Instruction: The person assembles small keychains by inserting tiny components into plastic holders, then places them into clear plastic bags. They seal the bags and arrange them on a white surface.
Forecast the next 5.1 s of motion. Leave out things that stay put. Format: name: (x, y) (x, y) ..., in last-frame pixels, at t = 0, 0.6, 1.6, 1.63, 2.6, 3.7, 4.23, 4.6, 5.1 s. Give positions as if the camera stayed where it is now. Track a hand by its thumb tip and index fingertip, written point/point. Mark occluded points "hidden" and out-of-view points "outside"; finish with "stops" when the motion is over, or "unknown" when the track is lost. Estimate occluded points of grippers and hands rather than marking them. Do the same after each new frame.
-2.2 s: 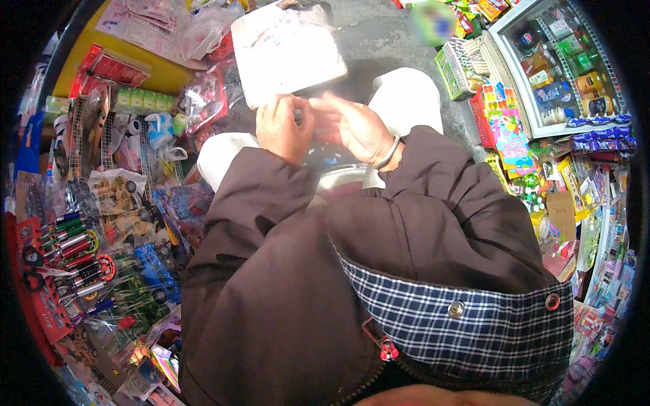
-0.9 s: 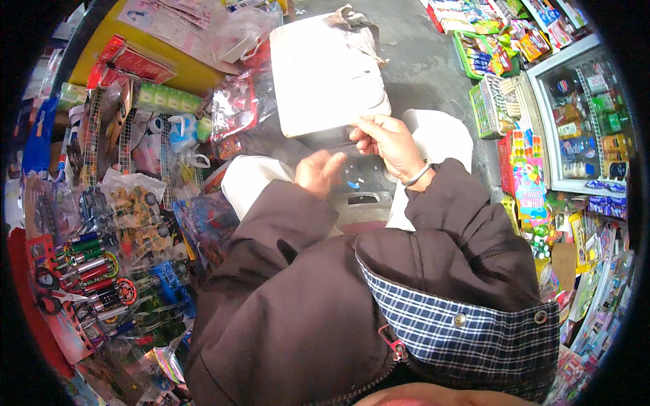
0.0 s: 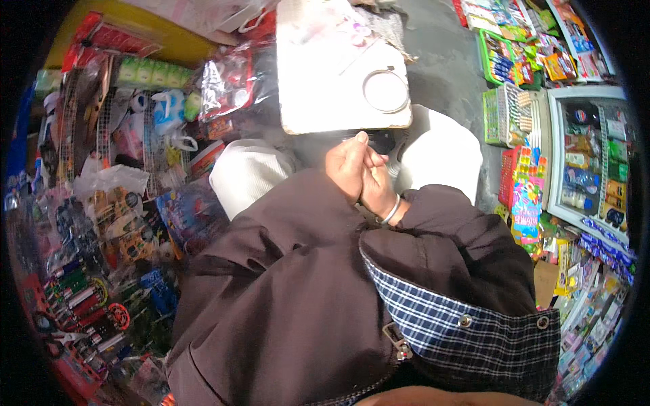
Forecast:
tiny green plastic charm: hidden hidden hidden hidden hidden (335, 63) (318, 43) (328, 39) (330, 42)
left hand: (363, 134)/(370, 159) (364, 116)/(369, 105) (385, 152)/(382, 142) (385, 153)/(382, 143) (370, 121)/(377, 113) (333, 60)/(337, 54) (321, 46)/(321, 35) (332, 43)/(329, 37) (331, 51)/(332, 40)
right hand: (349, 161)/(344, 155) (349, 191)/(347, 185) (410, 159)/(414, 151) (409, 159)/(413, 151) (425, 112)/(414, 109) (484, 246)/(259, 6) outside (354, 28)/(349, 31) (343, 41)/(341, 44)

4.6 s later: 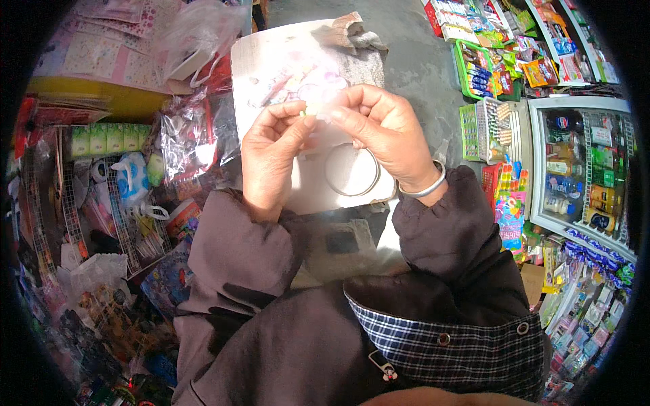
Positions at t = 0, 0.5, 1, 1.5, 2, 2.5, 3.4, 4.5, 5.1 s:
tiny green plastic charm: (304, 113) (307, 117) (310, 119) (310, 120) (310, 117) (290, 115) (310, 122) (309, 119) (313, 125)
left hand: (309, 120)/(304, 107) (309, 128)/(308, 110) (313, 130)/(312, 113) (308, 129)/(311, 114) (313, 126)/(311, 113) (296, 117)/(292, 107) (308, 131)/(307, 114) (313, 134)/(310, 101) (316, 142)/(314, 110)
right hand: (338, 109)/(331, 109) (323, 121)/(320, 122) (326, 118)/(324, 121) (323, 119)/(323, 126) (323, 117)/(320, 122) (327, 112)/(305, 117) (320, 115)/(317, 122) (321, 122)/(319, 122) (322, 127)/(323, 126)

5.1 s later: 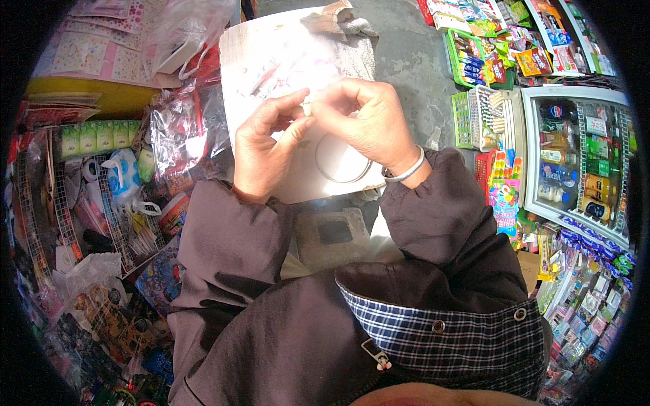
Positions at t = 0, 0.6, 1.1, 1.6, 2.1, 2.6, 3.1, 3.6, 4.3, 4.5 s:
tiny green plastic charm: (307, 108) (311, 107) (312, 108) (309, 105) (309, 106) (306, 113) (246, 114) (286, 132) (289, 122) (291, 126)
left hand: (310, 124)/(308, 92) (316, 124)/(313, 95) (313, 121)/(314, 97) (313, 123)/(312, 98) (312, 122)/(314, 99) (302, 118)/(313, 98) (254, 124)/(236, 98) (273, 138)/(266, 133) (278, 128)/(268, 113) (278, 124)/(277, 105)
right hand: (316, 109)/(317, 107) (316, 111)/(324, 112) (318, 103)/(322, 108) (314, 111)/(317, 111) (318, 108)/(321, 111) (326, 102)/(324, 105) (314, 171)/(305, 163) (294, 120)/(293, 124) (303, 108)/(302, 114) (303, 115)/(302, 120)

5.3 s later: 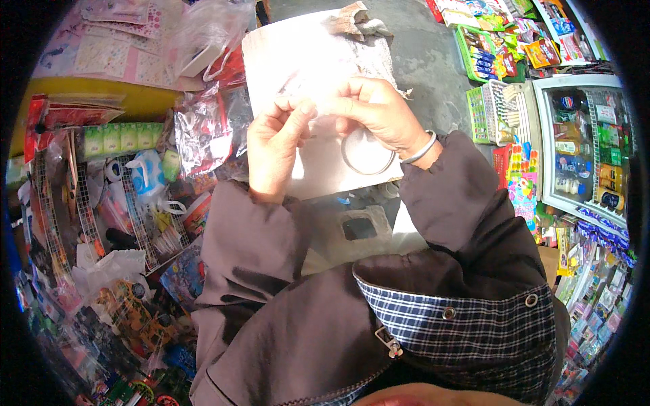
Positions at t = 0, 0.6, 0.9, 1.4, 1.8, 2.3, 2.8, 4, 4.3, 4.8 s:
pink toy makeup blister pack: (316, 74) (316, 74) (316, 74) (316, 74) (316, 74) (316, 74) (316, 74) (322, 79) (328, 70) (333, 67)
tiny green plastic charm: (315, 108) (319, 121) (318, 117) hidden hidden hidden hidden hidden hidden hidden
left hand: (310, 110)/(307, 104) (320, 138)/(299, 118) (317, 134)/(292, 113) (315, 127)/(284, 108) (304, 119)/(275, 103) (249, 86)/(231, 84) (250, 81)/(236, 77) (311, 99)/(300, 95) (322, 91)/(311, 86) (320, 91)/(315, 82)
right hand: (327, 101)/(328, 110) (329, 109)/(328, 124) (329, 102)/(325, 116) (328, 102)/(322, 114) (333, 96)/(329, 105) (351, 100)/(346, 72) (339, 114)/(333, 68) (331, 103)/(343, 101) (334, 106)/(342, 103) (333, 111)/(339, 105)

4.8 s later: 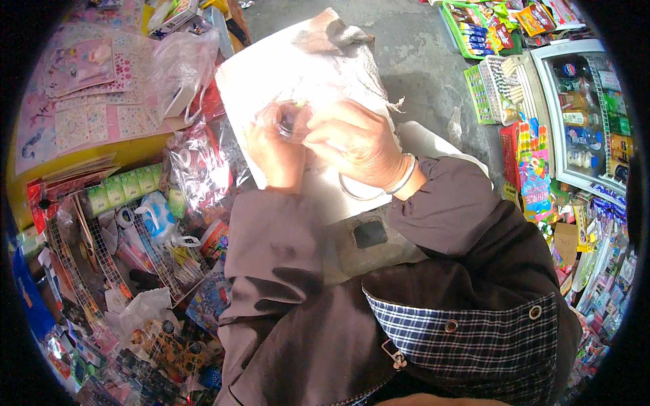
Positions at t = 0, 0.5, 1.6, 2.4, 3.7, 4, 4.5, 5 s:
pink toy makeup blister pack: (300, 105) (301, 107) (301, 107) (293, 116) (302, 129) (298, 131) (300, 127) (303, 127)
left hand: (302, 115)/(294, 108) (298, 117)/(294, 109) (302, 118)/(300, 108) (249, 118)/(242, 110) (275, 136)/(255, 120) (297, 158)/(259, 114) (302, 149)/(261, 112) (306, 148)/(265, 112)
right hand: (315, 144)/(318, 138) (315, 144)/(319, 138) (315, 145)/(316, 139) (321, 152)/(319, 146) (338, 144)/(333, 136) (336, 142)/(334, 136) (337, 142)/(331, 133) (338, 137)/(338, 128)

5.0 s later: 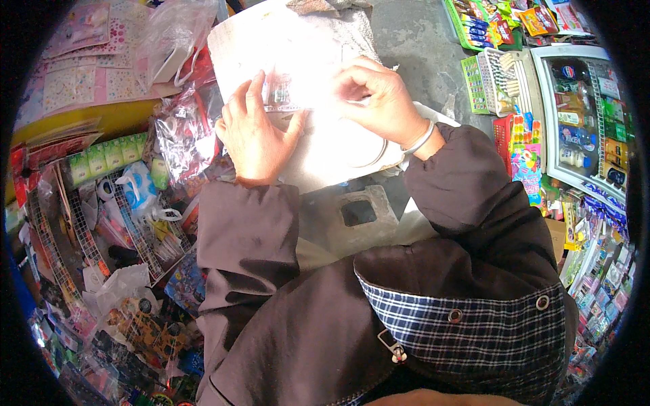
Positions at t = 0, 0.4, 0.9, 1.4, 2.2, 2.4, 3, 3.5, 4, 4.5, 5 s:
pink toy makeup blister pack: (304, 79) (306, 79) (306, 80) (301, 81) (299, 80) (300, 79) (301, 76) (272, 95) (260, 113) (275, 97) (285, 95)
right hand: (336, 101)/(337, 91) (337, 97)/(339, 85) (337, 99)/(336, 85) (335, 103)/(335, 85) (333, 99)/(327, 78) (333, 98)/(328, 77) (343, 87)/(348, 63) (312, 103)/(314, 83) (302, 112)/(300, 89) (319, 104)/(317, 76) (329, 99)/(318, 87)

